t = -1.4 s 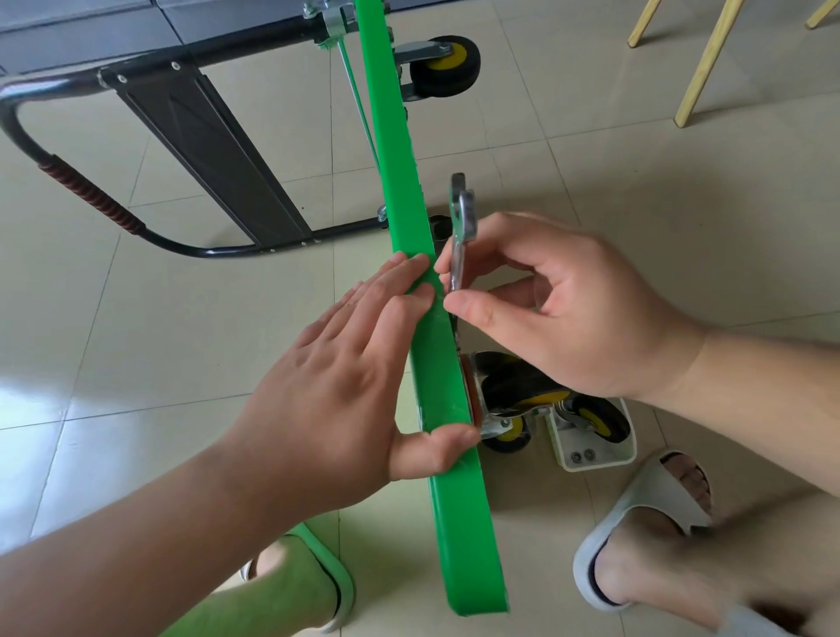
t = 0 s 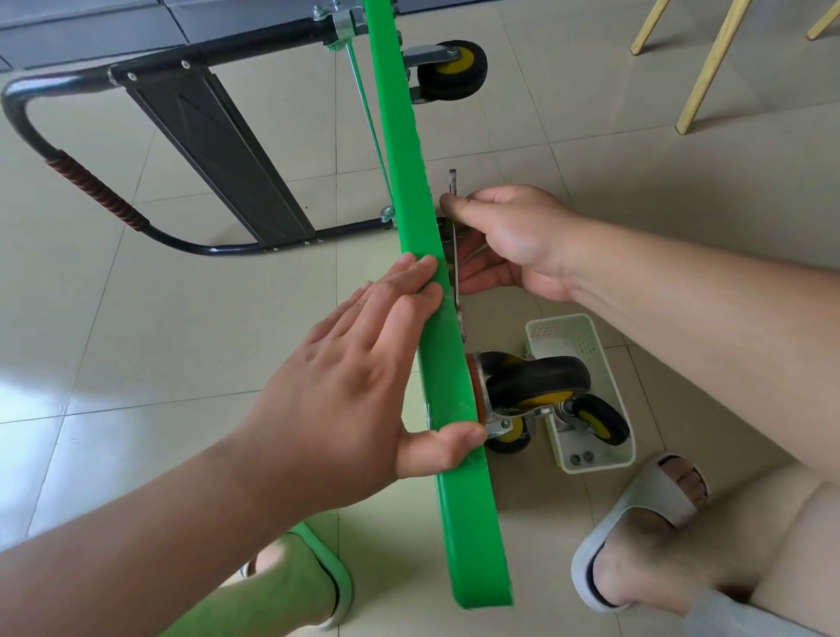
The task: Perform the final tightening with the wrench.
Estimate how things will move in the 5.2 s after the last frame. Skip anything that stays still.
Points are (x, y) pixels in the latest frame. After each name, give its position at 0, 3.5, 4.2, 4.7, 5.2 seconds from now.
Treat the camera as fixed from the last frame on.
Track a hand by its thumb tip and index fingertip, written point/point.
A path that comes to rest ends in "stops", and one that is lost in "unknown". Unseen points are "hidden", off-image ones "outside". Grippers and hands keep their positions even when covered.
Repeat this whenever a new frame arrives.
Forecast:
small steel hex nut: (575, 461) hidden hidden hidden (485, 439)

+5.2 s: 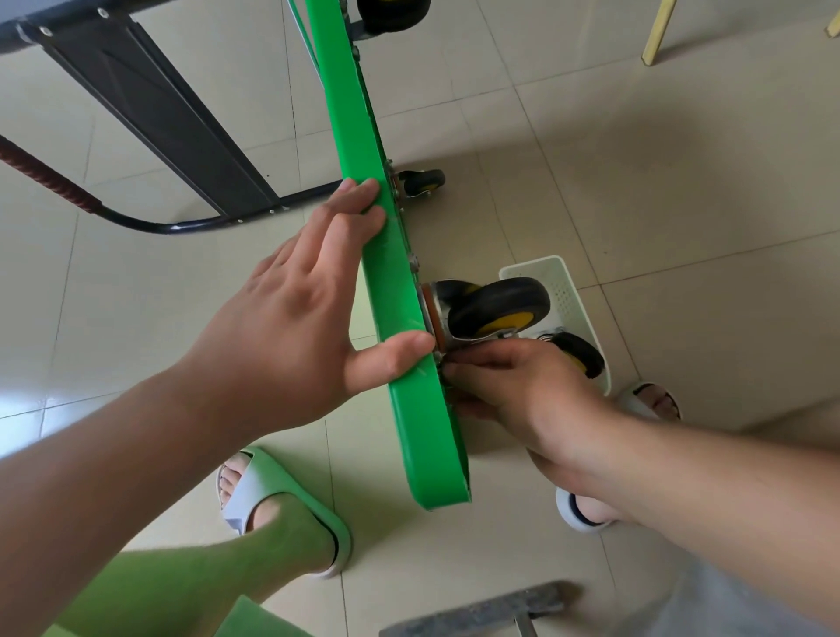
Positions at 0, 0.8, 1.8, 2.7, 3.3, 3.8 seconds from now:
right hand: (450, 371)/(440, 362) (442, 359)/(439, 378) (439, 356)/(439, 399) (438, 357)/(432, 402) (437, 356)/(433, 405) (436, 359)/(429, 397)

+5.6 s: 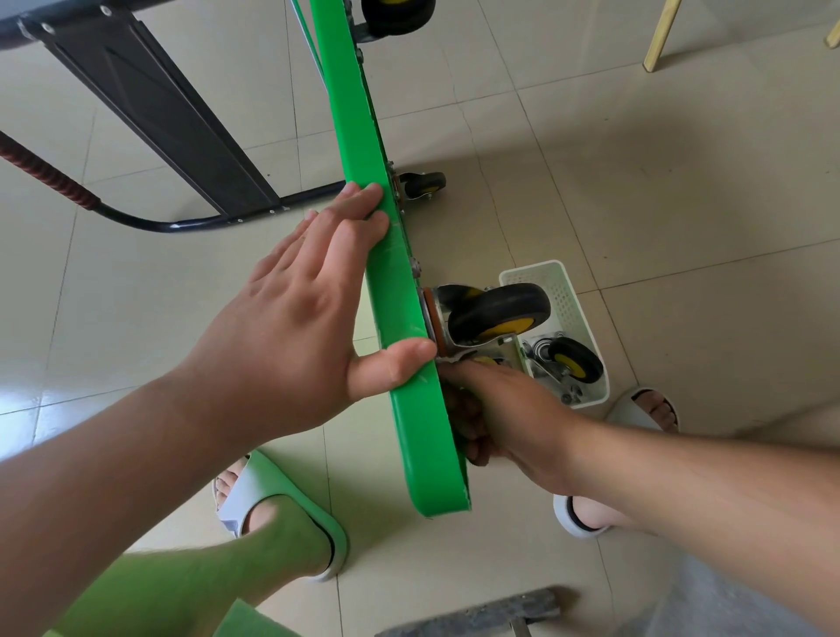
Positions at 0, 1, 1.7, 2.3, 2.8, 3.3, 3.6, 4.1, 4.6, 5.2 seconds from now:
silver wrench: (543, 368) (541, 375) (557, 383) (520, 405) (490, 404) (478, 414) (481, 442) (488, 443) (499, 432) (469, 424)
small steel hex nut: (441, 361) (443, 372) stops
right hand: (436, 372)/(440, 409) (552, 381)/(559, 380) (568, 378)/(561, 373) (540, 435)/(527, 418) (489, 409)/(477, 399) (468, 406)/(449, 392) (456, 409)/(453, 415) (446, 391)/(437, 424) (476, 415)/(483, 424) (453, 403)/(440, 399)

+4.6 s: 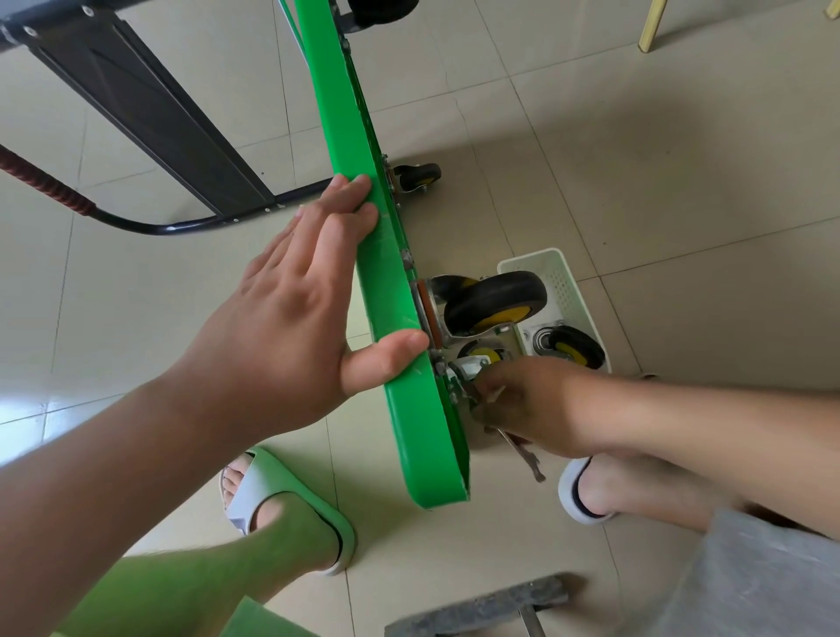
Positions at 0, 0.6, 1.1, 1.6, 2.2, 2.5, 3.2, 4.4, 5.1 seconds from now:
silver wrench: (499, 423) (468, 415) (483, 464) (529, 461) (465, 397) (483, 436) (509, 479) (476, 420) (520, 482)
right hand: (475, 406)/(483, 415) (452, 396)/(439, 391) (450, 401)/(448, 433) (485, 427)/(500, 453) (457, 389)/(447, 385) (454, 403)/(457, 414) (473, 438)/(471, 455) (462, 399)/(449, 403) (474, 441)/(481, 460)

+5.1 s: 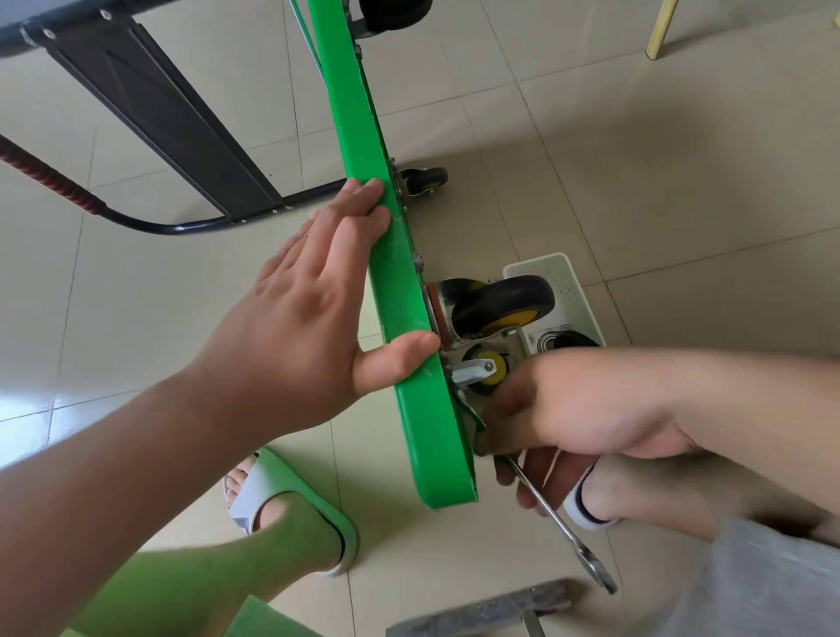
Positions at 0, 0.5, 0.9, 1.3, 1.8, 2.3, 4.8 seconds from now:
silver wrench: (528, 485) (487, 407) (470, 399) (489, 441) (500, 463) (511, 465) hidden
right hand: (482, 443)/(489, 461) (467, 402)/(462, 397) (462, 394)/(453, 394) (459, 402)/(470, 428) (450, 386)/(480, 436) (478, 423)/(492, 449) unknown

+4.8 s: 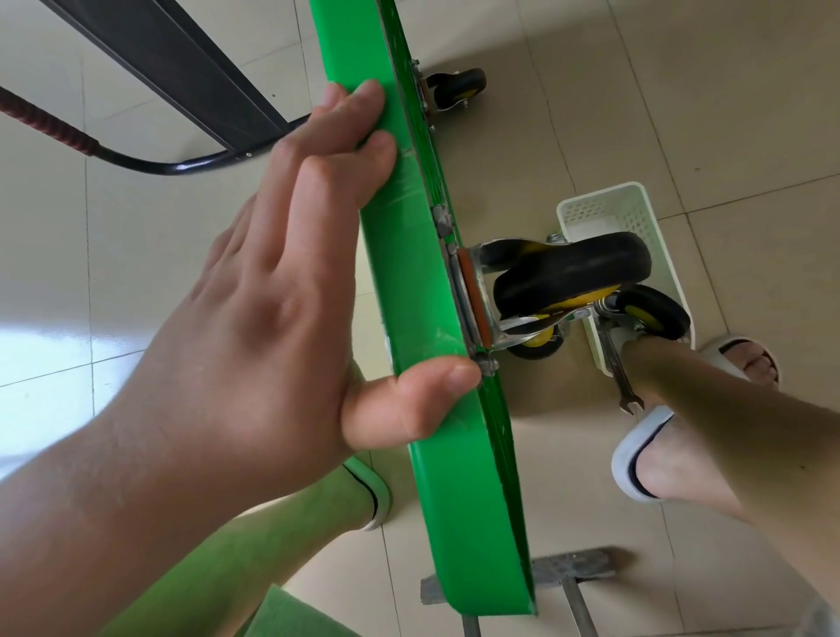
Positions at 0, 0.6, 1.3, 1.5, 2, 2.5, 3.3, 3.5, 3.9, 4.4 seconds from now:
small steel hex nut: hidden hidden (567, 402) (549, 376) (509, 365) (498, 368) (492, 358) stops

